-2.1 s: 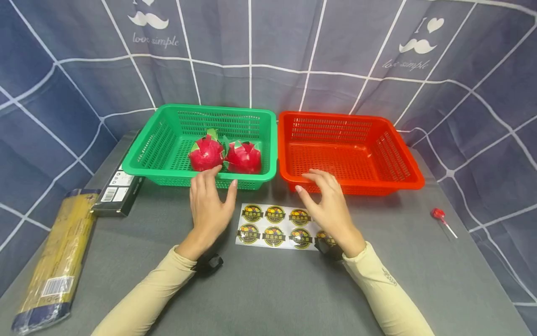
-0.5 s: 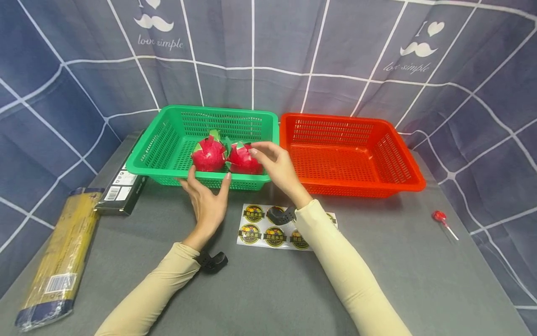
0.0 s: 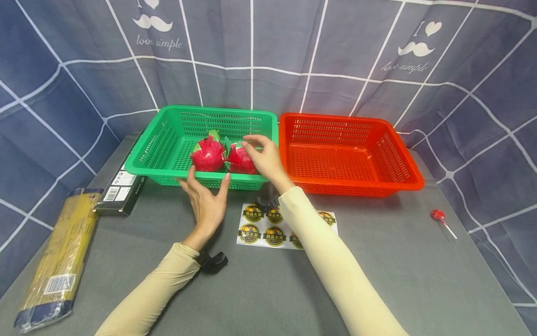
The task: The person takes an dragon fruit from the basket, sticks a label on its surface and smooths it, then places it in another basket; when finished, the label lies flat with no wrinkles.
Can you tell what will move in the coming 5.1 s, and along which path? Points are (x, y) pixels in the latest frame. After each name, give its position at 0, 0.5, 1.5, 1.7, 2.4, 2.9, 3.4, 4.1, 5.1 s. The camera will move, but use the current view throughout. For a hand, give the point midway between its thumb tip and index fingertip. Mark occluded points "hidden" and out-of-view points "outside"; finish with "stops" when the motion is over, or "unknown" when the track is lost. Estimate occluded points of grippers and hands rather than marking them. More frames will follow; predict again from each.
right hand: (241, 140) (236, 147) (234, 151) (231, 153) (229, 158) (229, 157) (229, 154) (229, 148) (232, 148)

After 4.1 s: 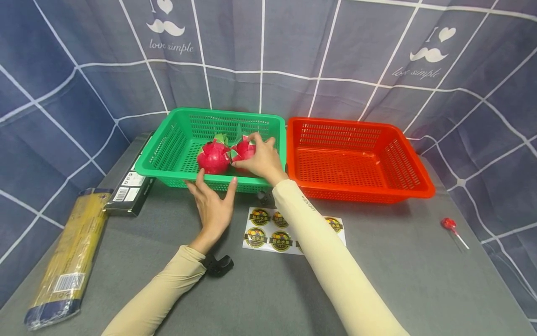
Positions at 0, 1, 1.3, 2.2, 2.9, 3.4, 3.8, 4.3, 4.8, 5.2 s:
red dragon fruit with green leaves: (246, 153) (249, 152) (250, 152) (258, 151) (266, 165) (277, 196) (286, 233) (289, 274) (289, 284) (289, 284)
right hand: (237, 151) (241, 151) (240, 150) (252, 139) (270, 159) (283, 195) (291, 235) (295, 277) (298, 287) (298, 280)

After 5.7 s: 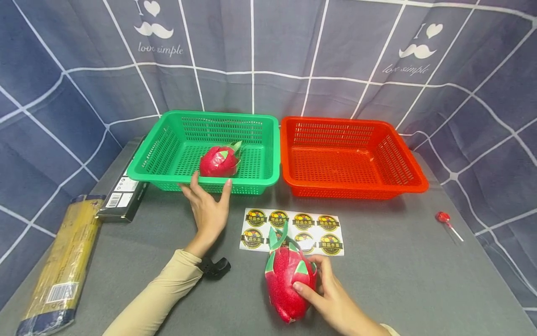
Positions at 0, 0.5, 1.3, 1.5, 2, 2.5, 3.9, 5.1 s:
round black and yellow label sticker: (255, 217) (255, 217) (255, 217) (255, 217) (255, 217) (255, 217) (256, 218) (268, 210)
left hand: (209, 177) (208, 177) (251, 212) (252, 220) (252, 223) (252, 224) (253, 224) (251, 219)
right hand: (299, 276) (302, 267) (297, 217) (289, 211) (270, 210) (260, 210) (255, 219) (266, 210)

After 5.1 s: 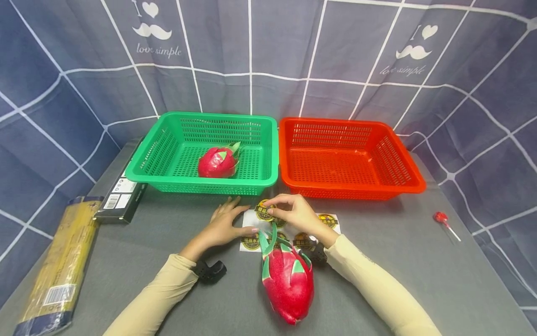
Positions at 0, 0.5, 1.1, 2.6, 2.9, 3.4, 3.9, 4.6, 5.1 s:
red dragon fruit with green leaves: (288, 283) (288, 283) (289, 282) (293, 287) (293, 290) (293, 292) (290, 276) (286, 249) (287, 250)
round black and yellow label sticker: (266, 211) (281, 215) (297, 240) (297, 263) (297, 265) (295, 272) (295, 268) (288, 269) (288, 271)
left hand: (250, 220) (259, 215) (271, 261) (287, 272) (287, 275) (287, 274) (280, 255) (276, 230) (275, 232)
right hand: (264, 210) (281, 216) (297, 240) (298, 263) (297, 265) (295, 270) (294, 265) (285, 263) (280, 263)

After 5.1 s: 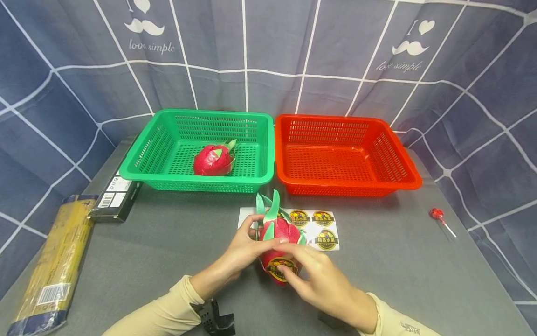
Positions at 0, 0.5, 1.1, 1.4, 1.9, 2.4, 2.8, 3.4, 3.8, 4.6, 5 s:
round black and yellow label sticker: (283, 269) (283, 268) (284, 265) (282, 256) (287, 253) (288, 254) (288, 255) (287, 254) (286, 254) (284, 260) (285, 270)
right hand: (275, 261) (273, 260) (274, 255) (279, 246) (285, 235) (284, 235) (285, 234) (288, 232) (293, 229) (283, 237) (279, 244)

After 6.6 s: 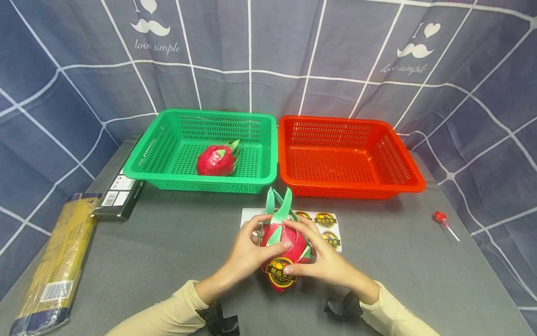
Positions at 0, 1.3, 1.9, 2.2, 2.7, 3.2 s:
red dragon fruit with green leaves: (285, 251) (292, 249) (317, 251) (322, 227) (318, 169) (308, 157)
round black and yellow label sticker: (282, 273) (291, 268) (326, 271) (331, 245) (323, 179) (310, 159)
left hand: (279, 234) (272, 216) (275, 186) (287, 178) (289, 173) (291, 173)
right hand: (283, 246) (290, 244) (323, 238) (332, 214) (327, 157) (312, 140)

